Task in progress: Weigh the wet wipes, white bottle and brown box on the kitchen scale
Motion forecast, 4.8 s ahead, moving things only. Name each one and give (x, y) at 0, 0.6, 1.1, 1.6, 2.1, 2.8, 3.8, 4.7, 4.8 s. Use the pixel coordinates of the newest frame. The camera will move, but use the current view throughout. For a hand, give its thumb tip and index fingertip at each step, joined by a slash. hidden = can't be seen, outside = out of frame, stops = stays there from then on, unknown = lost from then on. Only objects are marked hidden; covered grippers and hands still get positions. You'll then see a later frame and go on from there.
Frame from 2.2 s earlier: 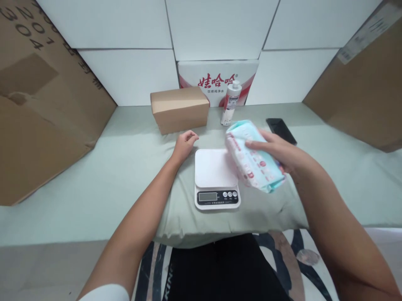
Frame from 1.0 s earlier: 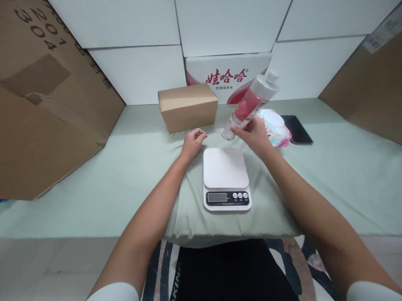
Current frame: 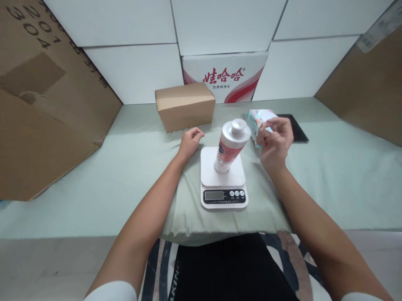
white bottle with pink label: (230, 147) (248, 119) (235, 101) (240, 93) (240, 93) (240, 93) (240, 93) (235, 100) (240, 128)
small brown cardboard box: (185, 106) (185, 106) (185, 106) (185, 107) (224, 129) (229, 148) (181, 109) stops
left hand: (203, 134)/(202, 138) (203, 134)/(203, 138) (202, 134)/(202, 137) (158, 118)/(155, 112) (176, 165)/(171, 142) (187, 187)/(176, 163) (171, 132)/(159, 124) (202, 134)/(203, 131) (202, 134)/(204, 131)
right hand: (272, 132)/(265, 124) (232, 135)/(246, 116) (230, 113)/(243, 93) unknown

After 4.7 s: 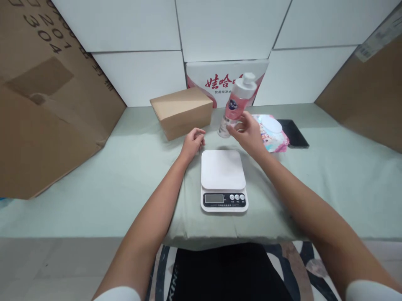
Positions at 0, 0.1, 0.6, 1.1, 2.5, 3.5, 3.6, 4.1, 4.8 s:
pack of wet wipes: (270, 134) (270, 134) (270, 134) (270, 134) (270, 134) (264, 135) (266, 133) (239, 151) (210, 166)
white bottle with pink label: (236, 105) (241, 133) (230, 151) (230, 151) (243, 128) (238, 106) stops
right hand: (226, 129)/(232, 118) (227, 147)/(231, 135) (235, 165)/(234, 147) (253, 154)/(260, 148) (227, 143)/(237, 138) (251, 136)/(268, 120) (253, 136)/(266, 123) (241, 159)/(225, 127) (225, 172)/(200, 157)

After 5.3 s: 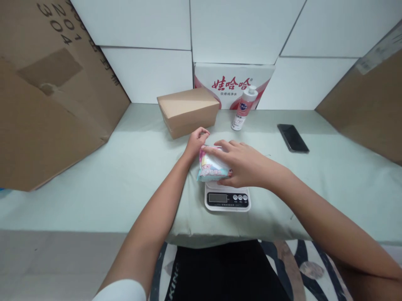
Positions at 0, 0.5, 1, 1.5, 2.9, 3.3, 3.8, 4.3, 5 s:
pack of wet wipes: (223, 164) (263, 158) (268, 138) (273, 135) stops
white bottle with pink label: (244, 109) (244, 109) (244, 109) (245, 107) (235, 151) (236, 150) (246, 114) (252, 106) (252, 106)
small brown cardboard box: (188, 112) (188, 112) (188, 112) (188, 112) (188, 112) (188, 112) (188, 112) (189, 110) (233, 146)
left hand: (208, 135)/(208, 136) (207, 135)/(208, 136) (207, 135)/(208, 136) (207, 134)/(208, 136) (208, 136)/(208, 137) (208, 135)/(208, 136) (208, 135)/(208, 136) (163, 121)/(160, 116) (185, 164)/(187, 146)
right hand: (218, 180)/(204, 150) (251, 149)/(249, 130) (257, 132)/(263, 125) (234, 117)/(240, 113) (265, 139)/(275, 156) (226, 169)/(233, 159) (237, 126)/(243, 118) (212, 111)/(220, 99) (260, 176)/(282, 159)

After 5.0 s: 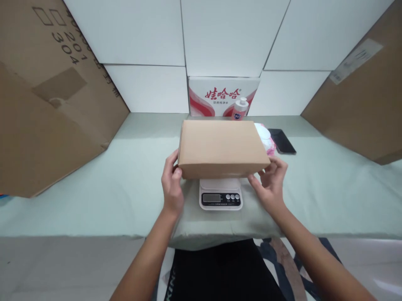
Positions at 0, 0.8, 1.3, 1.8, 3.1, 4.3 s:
white bottle with pink label: (239, 111) (239, 111) (239, 111) hidden (228, 152) (235, 122)
small brown cardboard box: (222, 149) (221, 150) (192, 125) (187, 119) stops
left hand: (179, 166)/(181, 150) (180, 168)/(182, 154) (178, 136)/(168, 128) (196, 141)/(191, 139) (195, 143)/(194, 144) (197, 143)/(195, 145)
right hand: (247, 175)/(265, 159) (246, 173)/(260, 149) unknown

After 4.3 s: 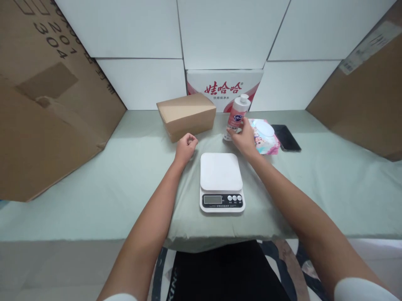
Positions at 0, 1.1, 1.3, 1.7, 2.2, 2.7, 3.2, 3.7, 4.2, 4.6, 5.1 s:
pack of wet wipes: (264, 137) (257, 139) (242, 153) (219, 165) (223, 165) stops
white bottle with pink label: (237, 118) (225, 115) stops
right hand: (228, 129)/(234, 121) (249, 136)/(250, 126) (237, 156)/(223, 129) (220, 174)/(198, 159) (273, 132)/(274, 150) (255, 154)/(267, 159) (247, 152)/(258, 161) (254, 165)/(264, 140) (229, 194)/(239, 184) (228, 195)/(236, 183) (228, 186)/(221, 150)

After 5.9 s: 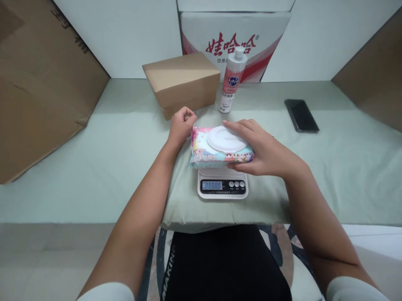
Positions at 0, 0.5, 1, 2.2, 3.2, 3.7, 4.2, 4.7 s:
pack of wet wipes: (223, 146) (222, 147) (270, 119) (268, 98) stops
white bottle with pink label: (232, 81) (232, 81) (232, 81) (231, 81) (234, 133) stops
right hand: (228, 166)/(219, 124) (223, 164)/(209, 128) (261, 117)/(266, 115) (221, 106)/(224, 99) (234, 154)/(234, 137) (252, 133)/(269, 139) (253, 135)/(268, 139) (255, 125)/(255, 139)

